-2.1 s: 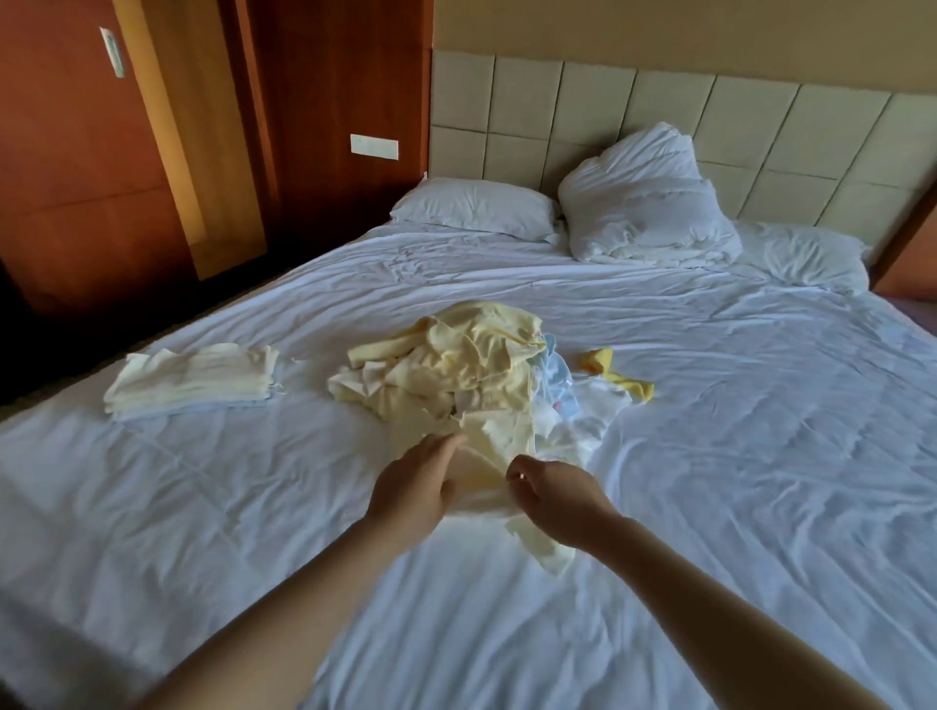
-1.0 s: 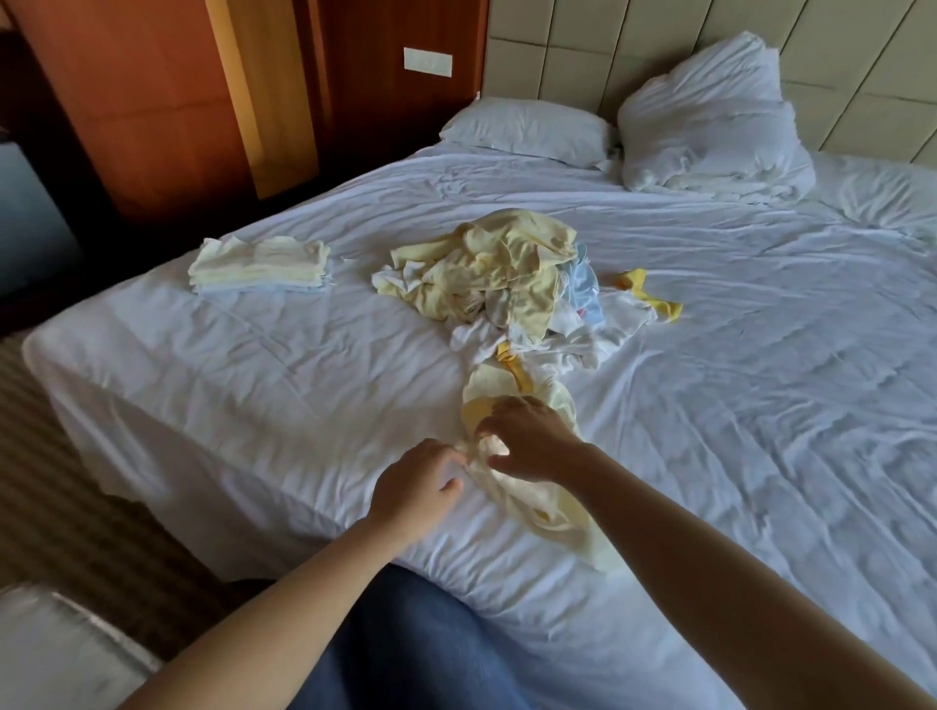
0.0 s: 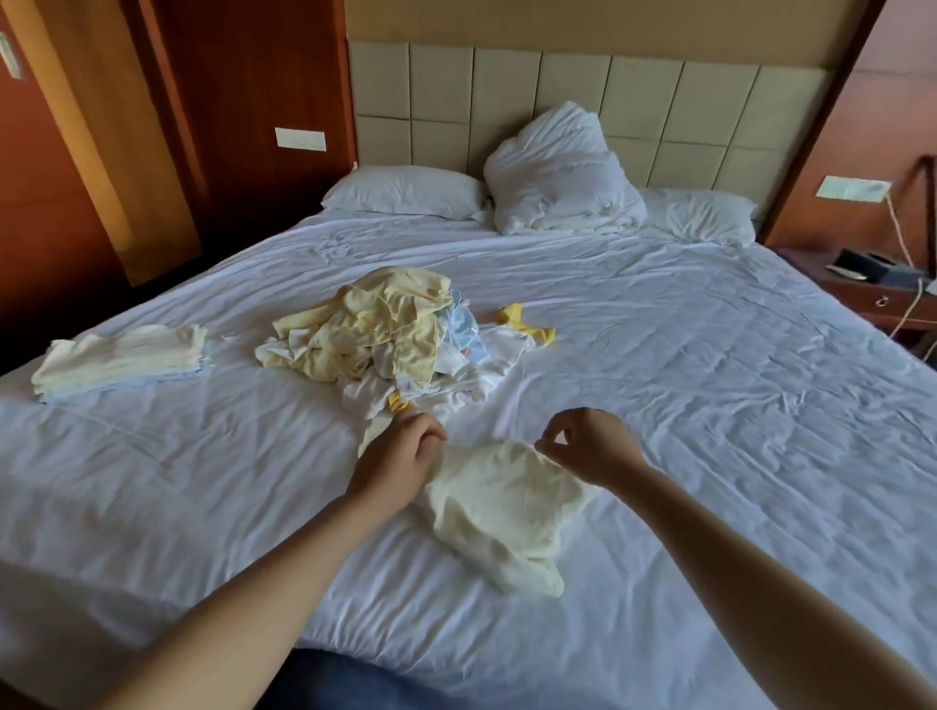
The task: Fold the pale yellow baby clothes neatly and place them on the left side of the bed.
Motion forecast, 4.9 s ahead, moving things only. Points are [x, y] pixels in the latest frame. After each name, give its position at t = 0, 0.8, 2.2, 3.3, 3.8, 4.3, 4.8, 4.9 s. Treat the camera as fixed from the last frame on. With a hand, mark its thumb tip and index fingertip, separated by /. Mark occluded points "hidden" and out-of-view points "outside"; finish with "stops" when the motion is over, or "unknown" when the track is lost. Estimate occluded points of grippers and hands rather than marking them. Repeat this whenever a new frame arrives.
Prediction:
pale cream-yellow baby wrap top: [498, 505] [489, 511] [619, 385] [535, 495] [530, 503] [525, 501] stops
left hand: [432, 437]/[441, 437] [431, 476]/[424, 459] [552, 272]/[522, 285] [438, 518]/[440, 513] [500, 492]/[485, 484] [480, 458]/[469, 470] [450, 467]/[459, 459] [469, 461]/[477, 453]
right hand: [536, 442]/[546, 446] [546, 475]/[541, 468] [715, 306]/[711, 314] [605, 578]/[601, 571] [558, 477]/[550, 473] [509, 426]/[503, 429] [493, 435]/[457, 431] [521, 429]/[493, 430]

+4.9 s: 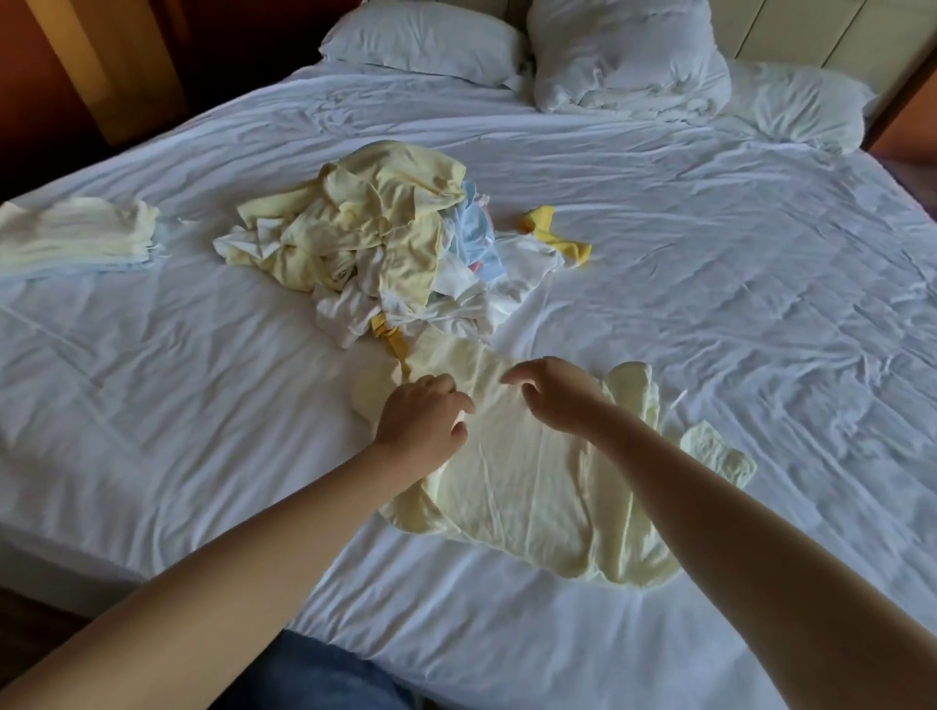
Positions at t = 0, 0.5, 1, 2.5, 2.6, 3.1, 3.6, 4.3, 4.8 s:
pale cream-yellow baby wrap top: [520, 471] [559, 494] [568, 478] [557, 451] [554, 454] [549, 462] [557, 463] [559, 467] [527, 487]
left hand: [463, 415]/[474, 404] [605, 456]/[580, 441] [575, 445]/[535, 459] [604, 534]/[564, 531] [611, 558]/[566, 548] [600, 589]/[584, 587] [613, 593]/[603, 574] [614, 564]/[601, 567] [433, 447]/[442, 423]
right hand: [533, 379]/[499, 375] [618, 406]/[595, 385] [586, 365]/[576, 361] [700, 510]/[685, 498] [705, 541]/[676, 518] [714, 536]/[700, 530] [761, 576]/[736, 560] [755, 538]/[746, 553] [511, 418]/[485, 398]

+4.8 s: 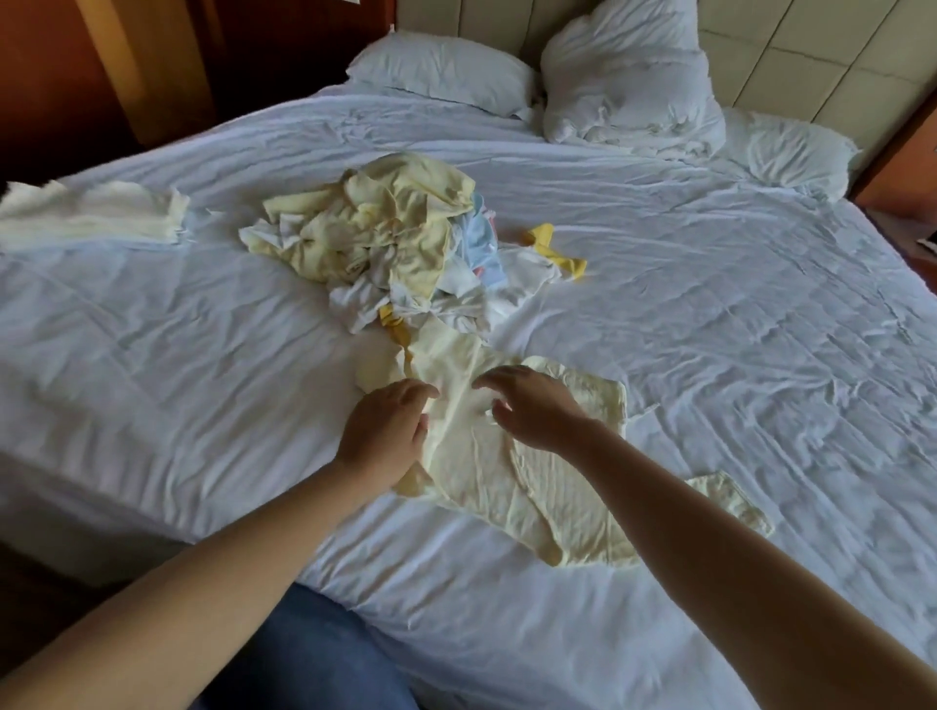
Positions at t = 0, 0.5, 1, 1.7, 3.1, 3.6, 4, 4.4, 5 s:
pale cream-yellow baby wrap top: [505, 461] [483, 445] [502, 449] [507, 452] [522, 446] [492, 460] [483, 458] [485, 458] [501, 456]
left hand: [422, 420]/[432, 399] [413, 424]/[402, 402] [451, 420]/[434, 419] [446, 410]/[443, 396] [488, 451]/[485, 459] [418, 440]/[428, 428] [410, 441]/[417, 435] [415, 437]/[382, 425] [397, 443]/[408, 431]
right hand: [494, 398]/[472, 379] [431, 348]/[404, 339] [519, 365]/[506, 371] [490, 366]/[481, 362] [532, 457]/[546, 408] [409, 374]/[392, 365] [389, 377]/[347, 368] [383, 355]/[380, 350] [473, 355]/[455, 340]

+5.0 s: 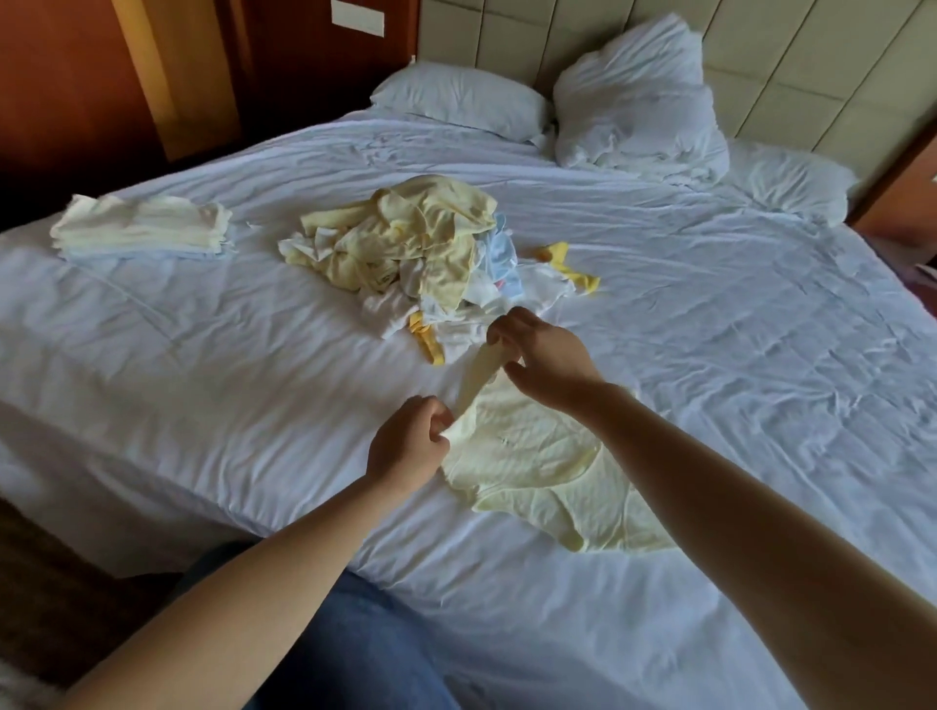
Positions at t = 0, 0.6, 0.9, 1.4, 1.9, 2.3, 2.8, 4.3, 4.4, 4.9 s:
pale cream-yellow baby wrap top: [534, 454] [554, 456] [548, 449] [569, 458] [548, 453] [555, 451] [567, 461] [552, 450] [556, 445] [560, 458]
left hand: [435, 440]/[447, 429] [498, 463]/[486, 467] [508, 477]/[520, 436] [550, 489]/[551, 453] [679, 544]/[671, 504] [674, 523]/[689, 499] [572, 400]/[565, 428] [469, 485]/[479, 478] [480, 472]/[478, 466] [495, 415]/[473, 437]
right hand: [510, 360]/[494, 346] [578, 488]/[587, 493] [568, 493]/[562, 454] [632, 501]/[618, 477] [740, 510]/[723, 491] [733, 491]/[716, 475] [597, 412]/[586, 404] [598, 537]/[578, 512] [605, 520]/[590, 503] [634, 464]/[637, 483]

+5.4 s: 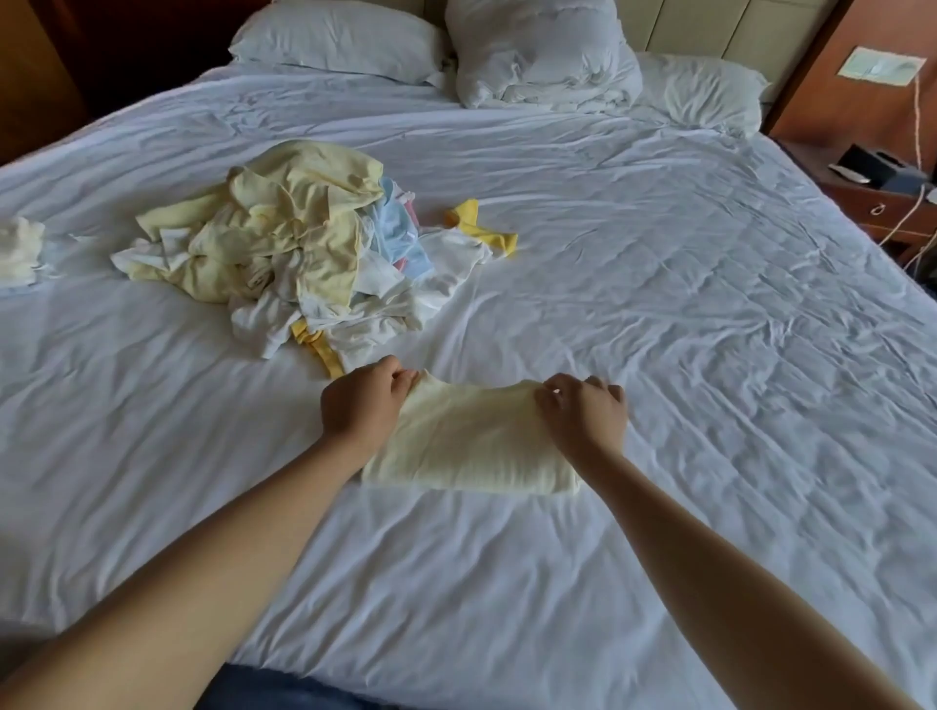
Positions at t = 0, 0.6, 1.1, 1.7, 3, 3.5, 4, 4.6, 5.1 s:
pale cream-yellow baby wrap top: [471, 436] [479, 436] [479, 441] [465, 432] outside outside outside outside outside
left hand: [408, 364]/[394, 382] [447, 421]/[452, 404] [437, 431]/[417, 389] [396, 411]/[386, 378] outside outside outside outside [28, 310]/[18, 261]
right hand: [550, 383]/[546, 390] [517, 419]/[508, 397] [534, 431]/[540, 406] [530, 425]/[527, 388] outside outside [12, 235]/[13, 225] outside [126, 301]/[116, 247]

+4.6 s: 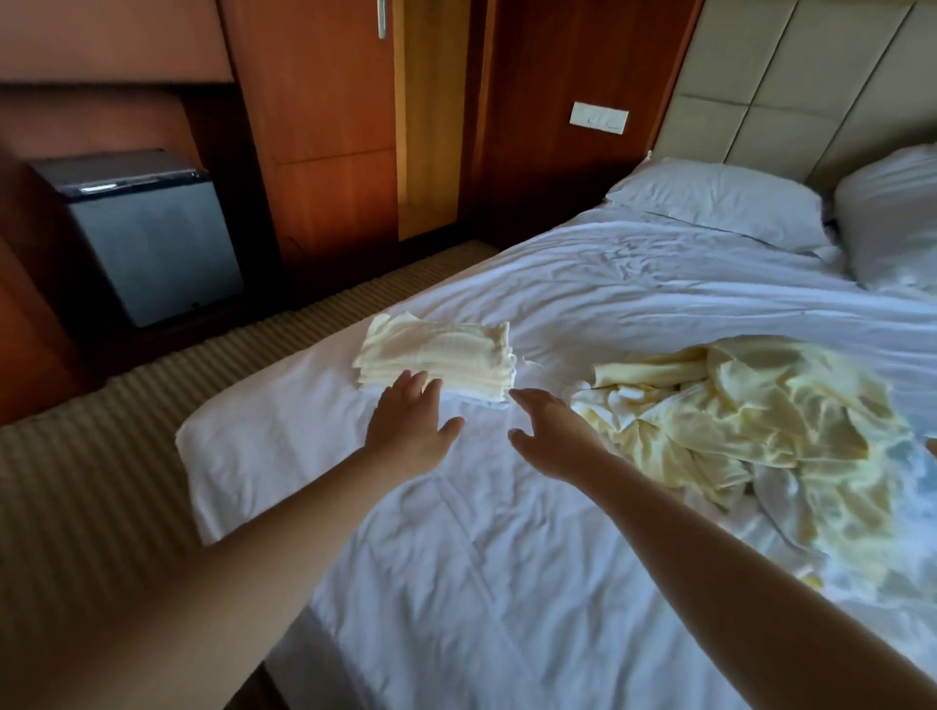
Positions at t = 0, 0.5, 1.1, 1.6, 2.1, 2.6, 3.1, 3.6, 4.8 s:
yellow baby shirt with animal patch: [783, 403] [783, 403] [781, 400] [795, 400] outside outside outside outside [890, 601]
left hand: [458, 414]/[433, 375] [745, 585]/[710, 499] [792, 438]/[806, 394] [815, 416]/[812, 414] outside outside outside [703, 709]/outside outside
right hand: [512, 427]/[513, 384] [816, 594]/[789, 504] [864, 450]/[859, 406] [840, 477]/[850, 412] outside outside outside/[823, 681] outside outside

